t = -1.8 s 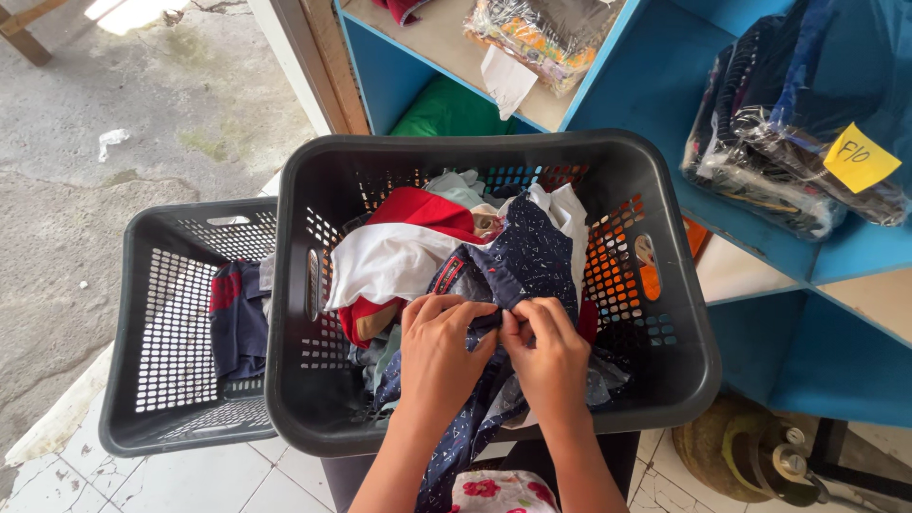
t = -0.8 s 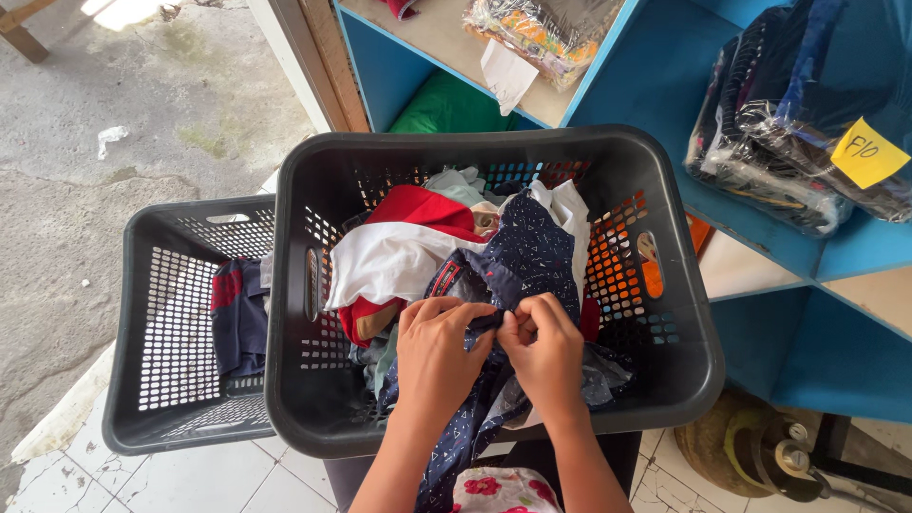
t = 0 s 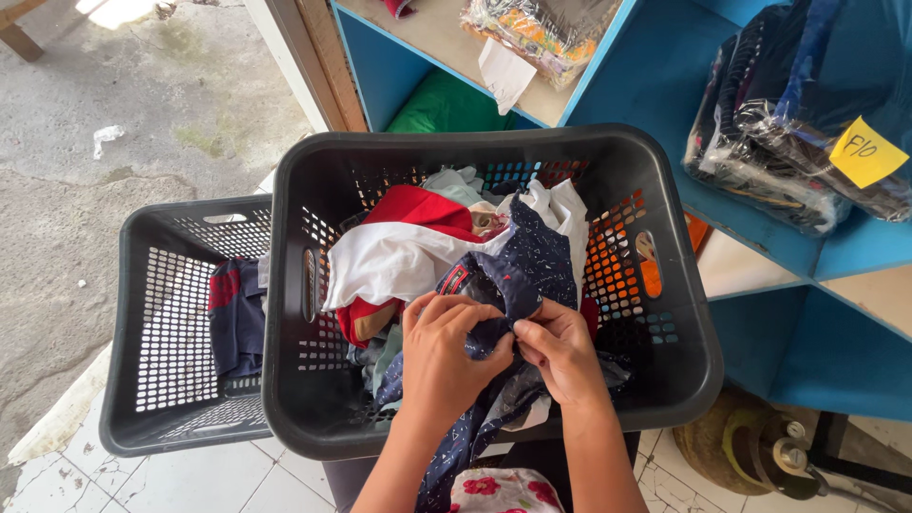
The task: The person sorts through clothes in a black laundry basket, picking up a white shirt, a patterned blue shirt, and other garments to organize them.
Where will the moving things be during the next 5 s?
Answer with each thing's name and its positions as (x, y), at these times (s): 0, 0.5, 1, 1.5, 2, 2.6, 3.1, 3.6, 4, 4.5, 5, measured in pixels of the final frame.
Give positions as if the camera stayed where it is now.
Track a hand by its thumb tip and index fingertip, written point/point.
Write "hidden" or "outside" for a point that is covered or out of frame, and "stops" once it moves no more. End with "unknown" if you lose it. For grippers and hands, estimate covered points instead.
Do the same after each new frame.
navy patterned shorts: (502, 328) (500, 327) (491, 334) (508, 303) (500, 302) (491, 319) (499, 315) (497, 318) (498, 317) (500, 326) (504, 347)
left hand: (508, 339)/(495, 317) (500, 341)/(490, 319) (474, 336)/(467, 318) (367, 261)/(373, 239) (461, 291)/(424, 271) (389, 317)/(396, 279) (434, 293)/(412, 243) (416, 257)/(437, 226) (447, 249)/(466, 232) (456, 284)/(391, 201) (515, 316)/(491, 294)
right hand: (521, 324)/(513, 318) (512, 326)/(508, 320) (541, 303)/(549, 310) (677, 211)/(680, 221) (487, 368)/(489, 334) (456, 355)/(473, 297) (536, 306)/(550, 296) (484, 315)/(489, 296) (488, 303)/(484, 278) (580, 263)/(580, 251) (513, 302)/(540, 256)

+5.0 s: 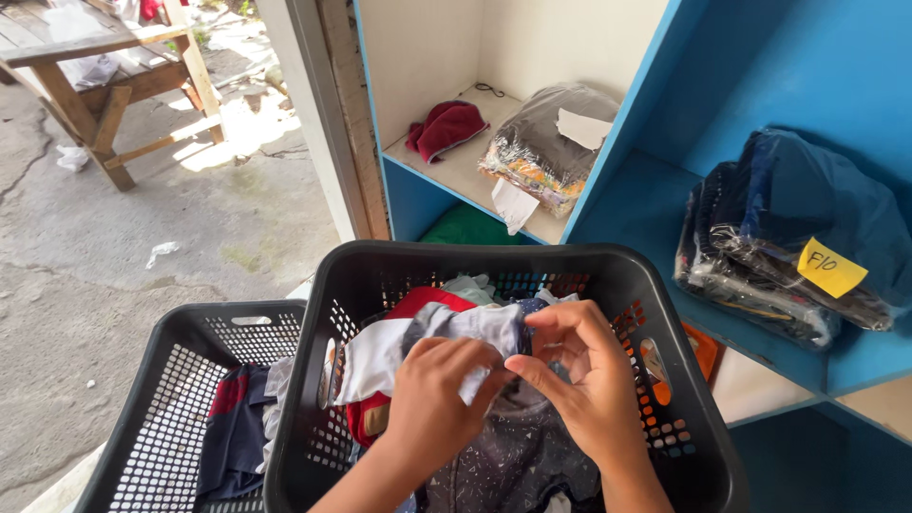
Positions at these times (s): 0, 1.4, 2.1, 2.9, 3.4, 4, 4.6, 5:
navy patterned shorts: (499, 406) (465, 400) (476, 412) (486, 396) (481, 401) (471, 399) (480, 403) (469, 404)
left hand: (509, 383)/(490, 365) (305, 354)/(300, 341) (463, 370)/(467, 328) (462, 366)/(455, 357) (484, 365)/(478, 361) (514, 407)/(512, 368) (515, 410)/(516, 371) (477, 389)/(472, 368)
right hand: (505, 362)/(526, 328) (562, 322)/(564, 316) (542, 392)/(540, 370) (605, 331)/(595, 327) (539, 384)/(543, 379) (513, 394)/(506, 375) (531, 388)/(524, 371) (579, 378)/(570, 377)

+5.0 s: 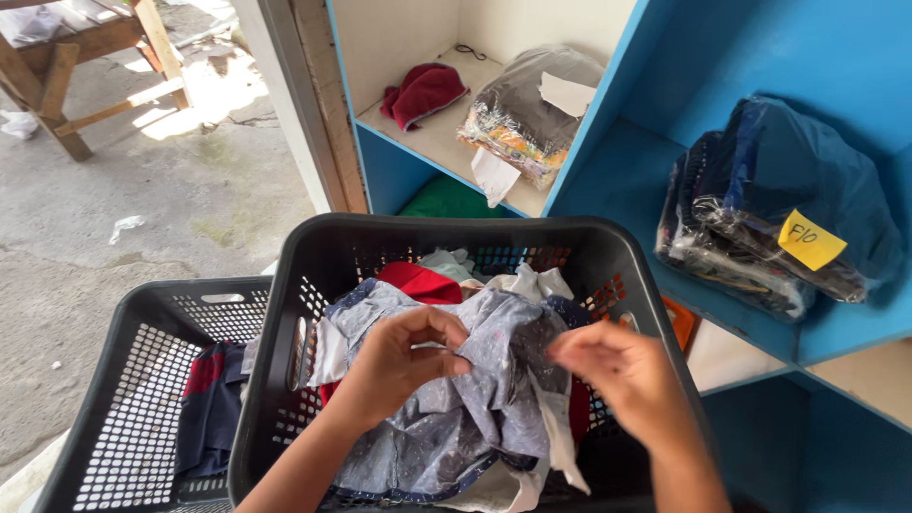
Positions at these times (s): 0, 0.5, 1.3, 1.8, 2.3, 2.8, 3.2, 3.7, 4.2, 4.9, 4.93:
navy patterned shorts: (456, 382) (459, 384) (463, 389) (467, 388) (456, 382) (465, 368) (492, 336) (543, 250) (486, 334) (486, 353) (486, 357)
left hand: (465, 367)/(460, 346) (461, 338)/(458, 337) (484, 320)/(484, 328) (488, 312)/(492, 327) (507, 328)/(490, 298) (439, 282)/(438, 293) (494, 264)/(485, 246) (484, 160)/(499, 141) (356, 283)/(344, 260) (364, 323)/(353, 321) (358, 326)/(350, 327)
right hand: (570, 355)/(561, 354) (517, 361)/(510, 356) (559, 397)/(567, 391) (535, 387)/(543, 366) (527, 397)/(523, 381) (610, 329)/(603, 306) (625, 323)/(623, 315) (651, 291)/(676, 257) (508, 438)/(500, 390) (611, 315)/(611, 319) (623, 320)/(623, 320)

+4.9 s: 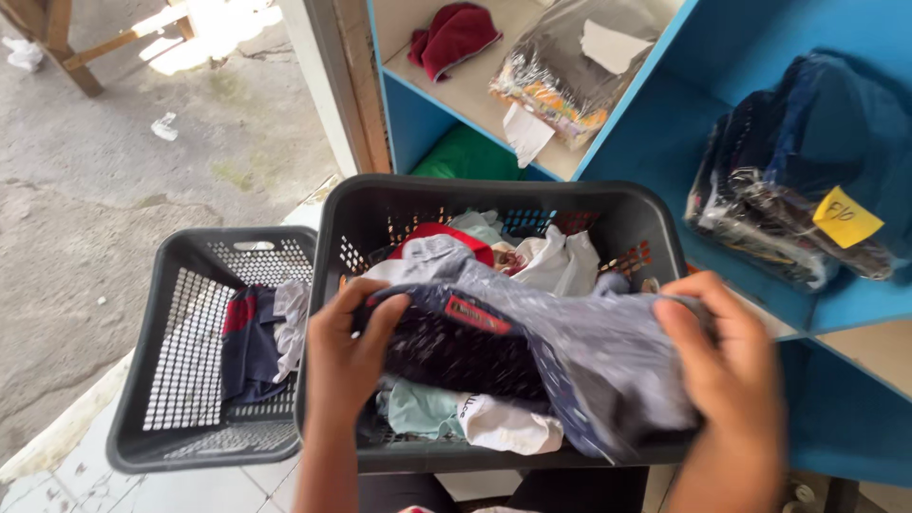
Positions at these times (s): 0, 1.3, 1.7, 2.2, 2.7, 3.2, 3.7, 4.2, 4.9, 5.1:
navy patterned shorts: (520, 342) (511, 352) (529, 333) (550, 340) (537, 339) (525, 360) (525, 353) (531, 353) (530, 362) (515, 363)
left hand: (393, 309)/(384, 308) (457, 302)/(461, 256) (466, 282)/(427, 234) (503, 329)/(512, 332) (506, 332)/(506, 326) (463, 308)/(482, 323) (517, 363)/(497, 339) (509, 359)/(499, 344) (496, 362)/(480, 339) (435, 335)/(429, 328)
right hand: (659, 309)/(658, 307) (465, 371)/(460, 360) (613, 325)/(605, 323) (611, 326)/(625, 340) (549, 327)/(550, 324) (550, 351)/(559, 370) (552, 335)/(553, 359) (547, 338)/(575, 317) (539, 341)/(541, 340) (498, 353)/(516, 308)

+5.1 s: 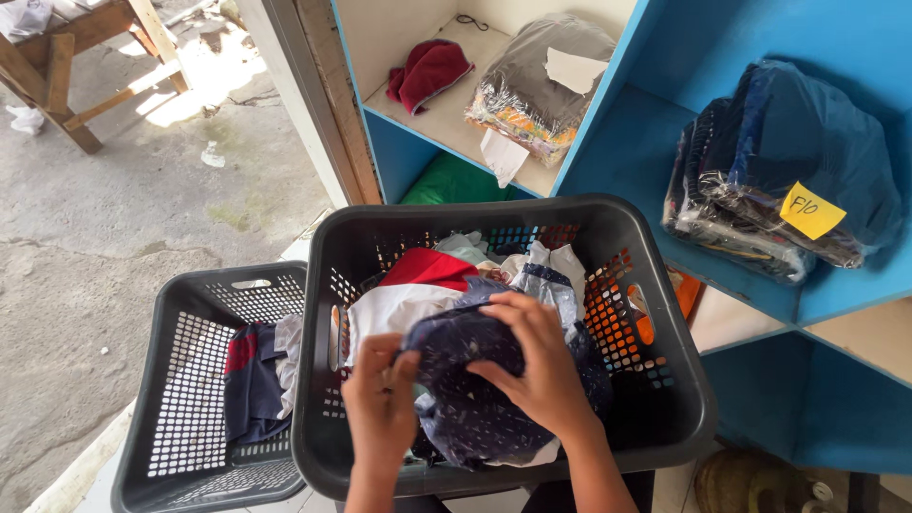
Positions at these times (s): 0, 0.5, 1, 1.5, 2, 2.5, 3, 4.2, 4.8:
navy patterned shorts: (492, 370) (446, 345) (489, 348) (521, 355) (494, 366) (519, 332) (521, 351) (490, 372) (467, 369)
left hand: (414, 350)/(408, 345) (320, 343)/(294, 321) (558, 382)/(498, 336) (488, 365)/(482, 359) (473, 348)/(480, 351) (451, 394)/(454, 309) (528, 378)/(511, 360) (437, 364)/(439, 350) (454, 362)/(449, 369)
right hand: (475, 363)/(487, 318) (542, 343)/(547, 305) (580, 328)/(570, 326) (626, 261)/(629, 257) (516, 350)/(524, 339) (626, 361)/(626, 356) (539, 377)/(551, 373) (522, 376)/(532, 351) (478, 393)/(488, 364)

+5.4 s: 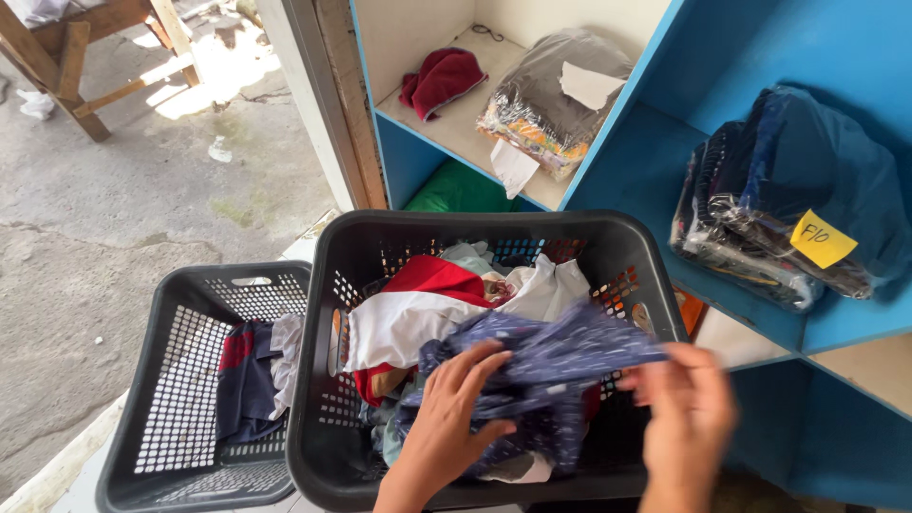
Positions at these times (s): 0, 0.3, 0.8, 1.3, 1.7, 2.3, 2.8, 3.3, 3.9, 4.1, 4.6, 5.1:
navy patterned shorts: (520, 378) (541, 373) (537, 377) (454, 344) (489, 380) (496, 424) (537, 366) (632, 272) (454, 346) (455, 340) (457, 347) (463, 356)
large black laundry basket: (496, 358) (496, 358) (496, 358) (497, 367) (510, 372) (519, 377) (508, 392) stops
left hand: (513, 430)/(500, 350) (464, 373)/(441, 314) (498, 346)/(495, 335) (337, 261)/(343, 243) (429, 334)/(428, 278) (472, 396)/(475, 328) (511, 395)/(462, 277) (488, 297)/(490, 280) (409, 283)/(382, 248) (389, 296)/(361, 276) (367, 280)/(353, 262) (346, 281)/(338, 274)
right hand: (654, 364)/(663, 349) (655, 365)/(688, 342) (518, 450)/(528, 445) (523, 466)/(539, 440) (497, 493)/(481, 473) (522, 479)/(528, 434) (577, 340)/(566, 319) (721, 228)/(717, 200) (518, 397)/(499, 332) (497, 425)/(479, 395) (538, 414)/(533, 400) (536, 276)/(532, 267)

